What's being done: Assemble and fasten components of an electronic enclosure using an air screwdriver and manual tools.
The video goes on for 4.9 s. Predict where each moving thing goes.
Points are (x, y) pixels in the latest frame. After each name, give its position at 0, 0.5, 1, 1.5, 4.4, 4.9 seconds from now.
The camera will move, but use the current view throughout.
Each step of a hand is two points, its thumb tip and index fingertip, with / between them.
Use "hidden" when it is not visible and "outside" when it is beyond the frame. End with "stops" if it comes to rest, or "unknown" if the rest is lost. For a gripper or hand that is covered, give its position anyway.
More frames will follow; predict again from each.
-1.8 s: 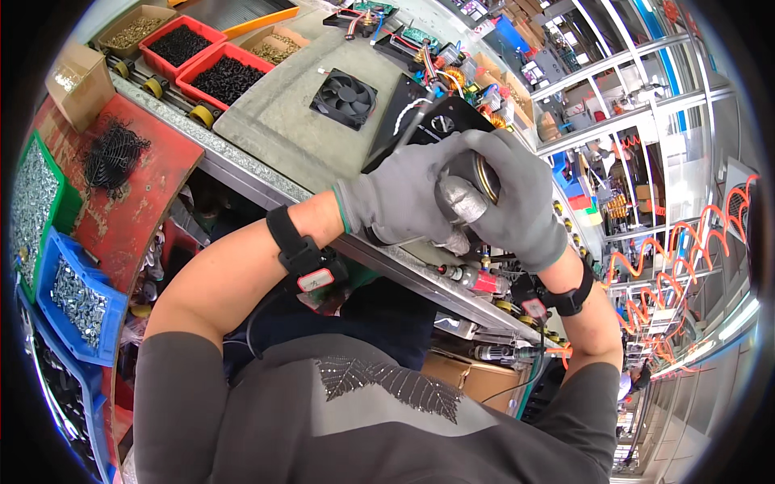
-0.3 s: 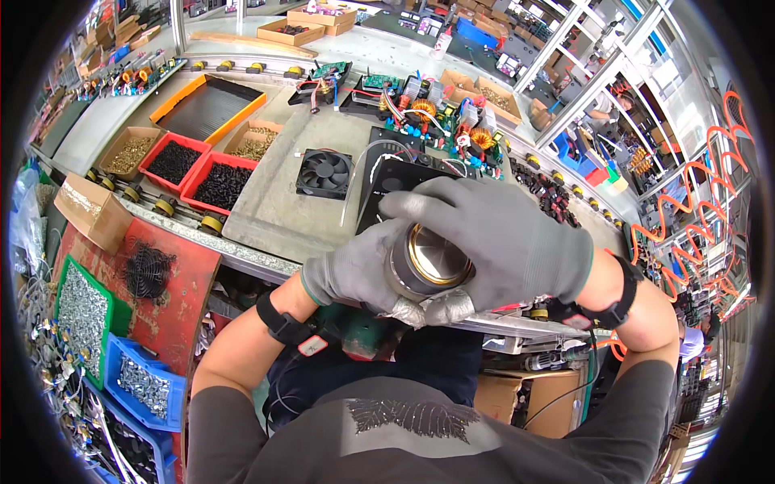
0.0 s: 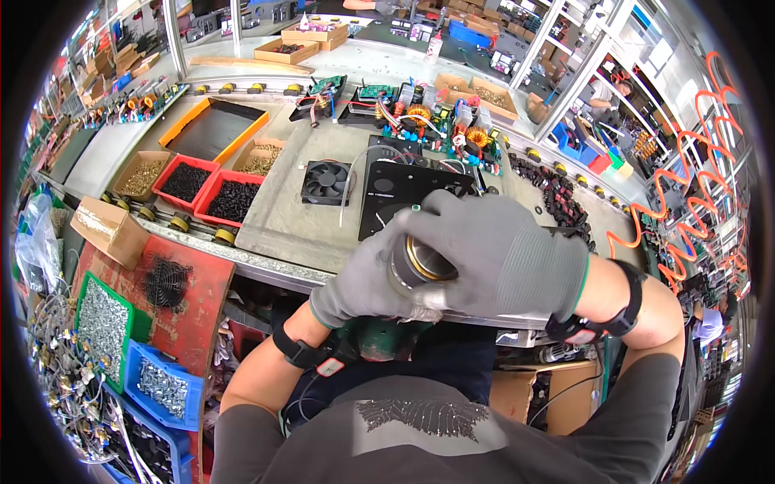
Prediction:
clear glass drinking bottle: (406, 266) (421, 322) (479, 433) (478, 371) (681, 376) (694, 379)
round dark bottle lid with metal top: (429, 257) (611, 251) (562, 334) (564, 335) hidden hidden
left hand: (433, 320)/(438, 221) (441, 377)/(433, 274) (467, 380)/(479, 369) (536, 437)/(560, 378) unknown
right hand: (433, 291)/(423, 219) (674, 322)/(615, 159) (604, 349)/(563, 286) (605, 342)/(567, 285) unknown

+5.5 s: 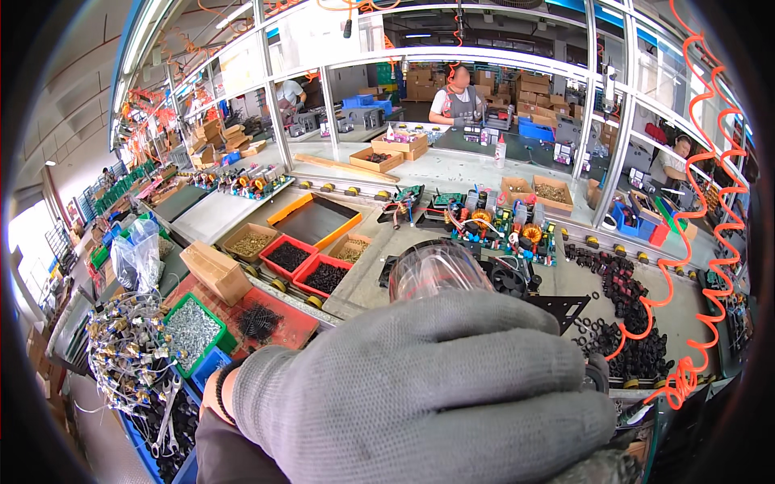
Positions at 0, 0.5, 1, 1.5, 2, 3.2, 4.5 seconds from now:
clear glass drinking bottle: (440, 288) (433, 288) (425, 284) (408, 315) (394, 385) hidden hidden
round dark bottle lid with metal top: (595, 380) (595, 381) (595, 379) (586, 382) (429, 392) hidden hidden
red and silver air screwdriver: (537, 365) (537, 365) (537, 365) (537, 365) (537, 365) (537, 365) (522, 374)
left hand: outside/(585, 397) outside/(571, 391) outside/(585, 386) outside/(549, 395) (418, 424)/(414, 344) (313, 391)/(307, 389) (357, 397)/(354, 379)
right hand: (598, 421)/(588, 355) (597, 417)/(584, 355) (594, 417)/(581, 357) (582, 424)/(583, 356) (451, 432)/(418, 360) (463, 418)/(475, 398) (539, 396)/(540, 373)

